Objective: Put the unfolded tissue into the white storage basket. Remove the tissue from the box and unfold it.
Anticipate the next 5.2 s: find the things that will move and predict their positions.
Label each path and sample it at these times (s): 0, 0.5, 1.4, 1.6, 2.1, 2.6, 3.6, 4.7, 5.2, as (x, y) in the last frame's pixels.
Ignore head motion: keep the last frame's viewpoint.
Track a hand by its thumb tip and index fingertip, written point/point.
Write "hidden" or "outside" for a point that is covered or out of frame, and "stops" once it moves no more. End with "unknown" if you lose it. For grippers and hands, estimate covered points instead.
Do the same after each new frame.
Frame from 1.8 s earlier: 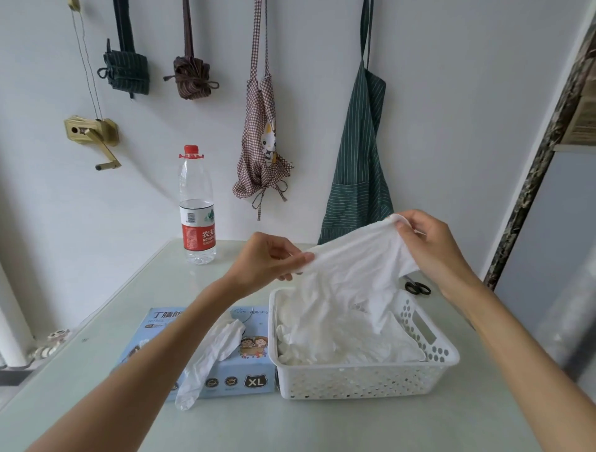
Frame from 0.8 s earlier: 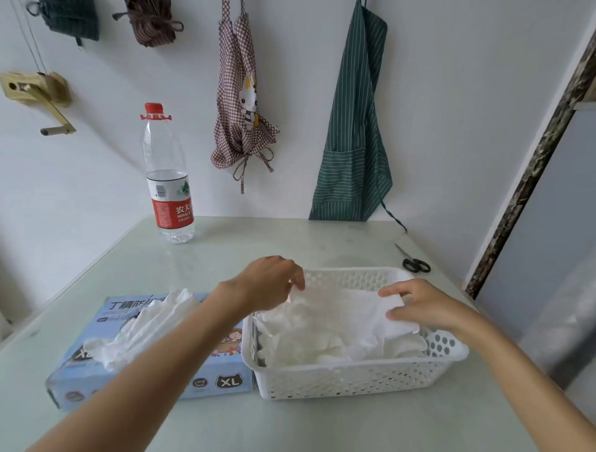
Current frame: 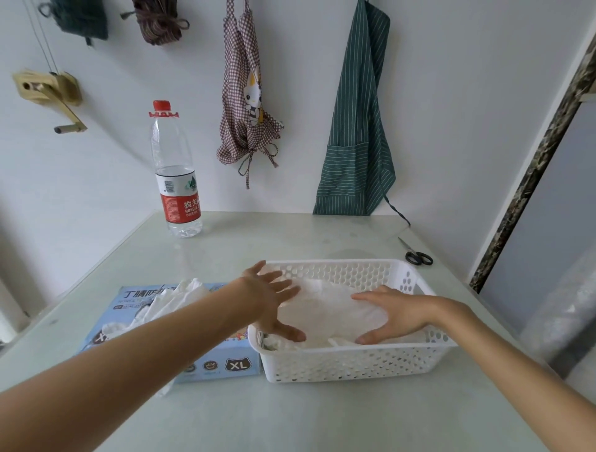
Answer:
white disposable glove (tissue): (168, 306) (168, 306) (99, 334) (114, 325) (160, 313) (157, 310) (174, 269) (189, 252) (293, 277)
left hand: (300, 336)/(298, 285) (295, 322)/(298, 310) (160, 304)/(150, 297) (167, 297)/(166, 297) (163, 300)/(171, 276) (174, 306)/(182, 297) (189, 262)/(199, 246) (235, 260)/(252, 243) (316, 240)/(317, 249)
right hand: (356, 341)/(351, 292) (345, 319)/(337, 325) (175, 357)/(168, 326) (185, 324)/(188, 325) (260, 271)/(242, 266) (218, 311)/(209, 311) (249, 241)/(241, 223) (247, 245)/(241, 233) (324, 220)/(302, 241)

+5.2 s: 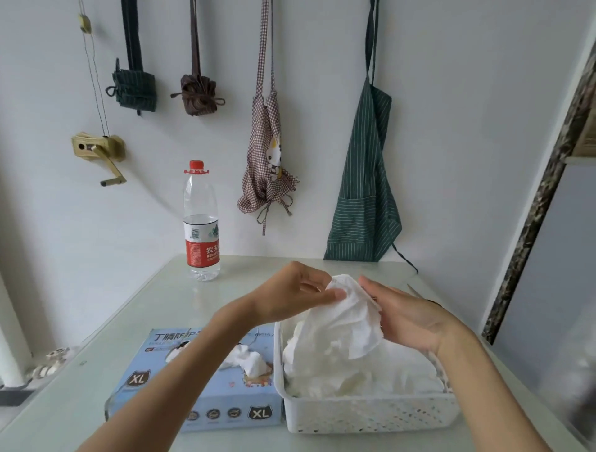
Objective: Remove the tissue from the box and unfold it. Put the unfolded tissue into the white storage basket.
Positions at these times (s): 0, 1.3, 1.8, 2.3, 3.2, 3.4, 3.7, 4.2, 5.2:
white disposable glove (tissue): (337, 331) (376, 285) (366, 358) (367, 360) (342, 362) (322, 365) stops
white disposable glove (tissue): (242, 359) (242, 359) (242, 359) (242, 359) (242, 359) (242, 359) (242, 359) (199, 351) (187, 339)
left hand: (342, 293)/(341, 301) (283, 248)/(301, 255) (320, 317)/(338, 328) (338, 356)/(339, 325) (309, 354)/(303, 332) (237, 321)/(244, 290) (190, 365)/(193, 325) (195, 369)/(196, 317) (198, 302)/(201, 300)
right hand: (351, 276)/(328, 293) (417, 250)/(404, 246) (409, 361)/(397, 335) (405, 335)/(391, 318) (352, 378)/(359, 386) (317, 347)/(318, 355) (221, 357)/(238, 334) (237, 333)/(234, 344) (223, 317)/(227, 318)

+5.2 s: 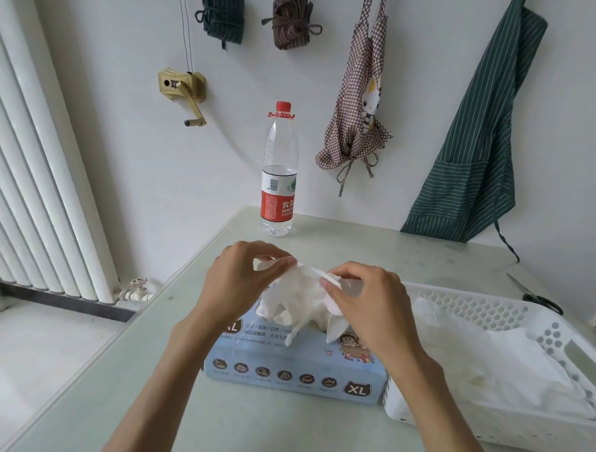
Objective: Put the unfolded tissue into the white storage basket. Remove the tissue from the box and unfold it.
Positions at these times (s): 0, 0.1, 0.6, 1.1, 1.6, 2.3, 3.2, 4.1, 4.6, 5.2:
white disposable glove (tissue): (300, 296) (308, 295) (350, 281) (370, 273) (354, 278) (400, 274) (545, 308) (584, 305) outside (491, 355)
left hand: (295, 256)/(296, 254) (299, 255)/(286, 233) (305, 303)/(268, 235) (297, 302)/(281, 243) (363, 249)/(362, 242) (336, 250)/(343, 255) (447, 272)/(446, 269) (478, 274)/(468, 274) (426, 193)/(438, 195) (427, 290)/(442, 291)
right hand: (323, 277)/(324, 279) (331, 272)/(333, 279) (382, 253)/(376, 264) (404, 234)/(396, 240) (367, 259)/(380, 243) (440, 264)/(427, 268) outside/(595, 270) outside outside (547, 324)/(543, 304)

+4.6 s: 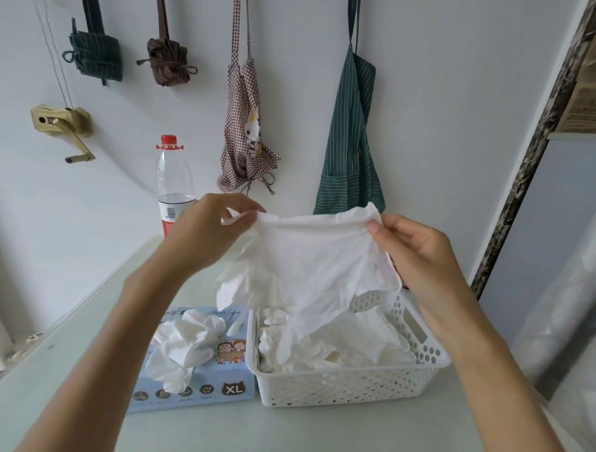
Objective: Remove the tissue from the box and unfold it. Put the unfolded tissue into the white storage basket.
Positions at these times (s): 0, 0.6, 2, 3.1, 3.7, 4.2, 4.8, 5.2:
white disposable glove (tissue): (312, 266) (337, 331) (324, 337) (340, 341) (318, 341) (313, 345) (303, 343) (303, 343)
left hand: (255, 213)/(265, 214) (302, 289)/(313, 288) (283, 336)/(298, 319) (331, 332)/(325, 341) (296, 356)/(308, 309) (286, 336)/(292, 304) (194, 301)/(204, 296) (172, 292)/(168, 322)
right hand: (369, 222)/(356, 227) (386, 299)/(386, 284) (364, 316)/(368, 326) (364, 349)/(359, 342) (333, 364)/(324, 324) (325, 353)/(306, 316) (284, 320)/(271, 309) (229, 300)/(227, 299)

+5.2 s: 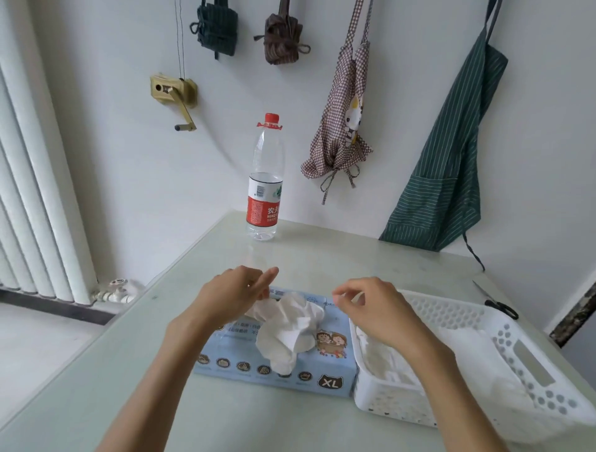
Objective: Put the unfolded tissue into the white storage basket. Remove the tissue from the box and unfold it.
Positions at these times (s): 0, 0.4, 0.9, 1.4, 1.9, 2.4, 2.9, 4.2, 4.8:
white disposable glove (tissue): (287, 328) (284, 317) (283, 300) (302, 294) (289, 293) (334, 280) (436, 272) (476, 313) (450, 354)
left hand: (279, 271)/(270, 300) (275, 309)/(272, 303) (264, 275)/(273, 271) (302, 324)/(308, 291) (298, 279)/(303, 284) (299, 302)/(299, 286) (388, 226)/(387, 233) (396, 233)/(401, 235) (420, 327)/(427, 305)
right hand: (335, 291)/(329, 289) (298, 297)/(303, 298) (321, 296)/(330, 296) (330, 271)/(343, 260) (313, 309)/(319, 254) (354, 259)/(352, 251) (451, 241)/(445, 248) (532, 284)/(523, 304) (470, 332)/(464, 298)

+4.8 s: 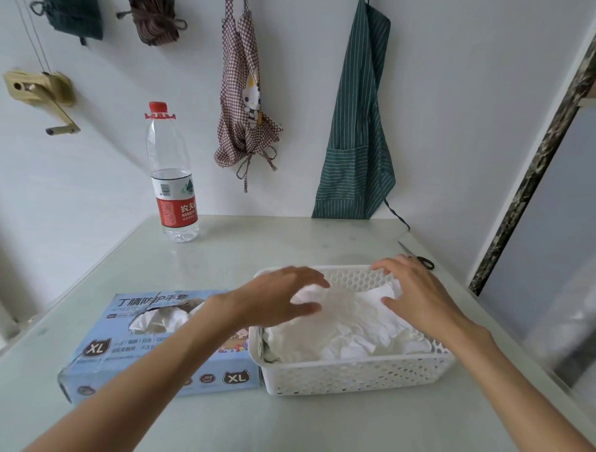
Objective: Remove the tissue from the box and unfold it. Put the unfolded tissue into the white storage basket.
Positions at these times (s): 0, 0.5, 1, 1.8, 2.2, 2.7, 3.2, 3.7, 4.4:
white disposable glove (tissue): (343, 322) (337, 321) (339, 322) (317, 328) stops
white disposable glove (tissue): (163, 320) (163, 320) (163, 320) (163, 320) (125, 327) (94, 320) (80, 289) (48, 304) (86, 312)
left hand: (323, 301)/(331, 277) (306, 347)/(306, 291) (294, 333)/(301, 292) (223, 286)/(237, 265) (158, 335)/(163, 291) (145, 347)/(160, 292) (150, 316)/(159, 255) (154, 275)/(159, 278) (158, 322)/(168, 260)
right hand: (376, 294)/(368, 262) (367, 326)/(359, 287) (405, 311)/(376, 289) (302, 312)/(294, 307) (179, 313)/(192, 302) (167, 296)/(174, 290) (166, 237)/(168, 234) (118, 253)/(122, 239) (172, 279)/(174, 279)

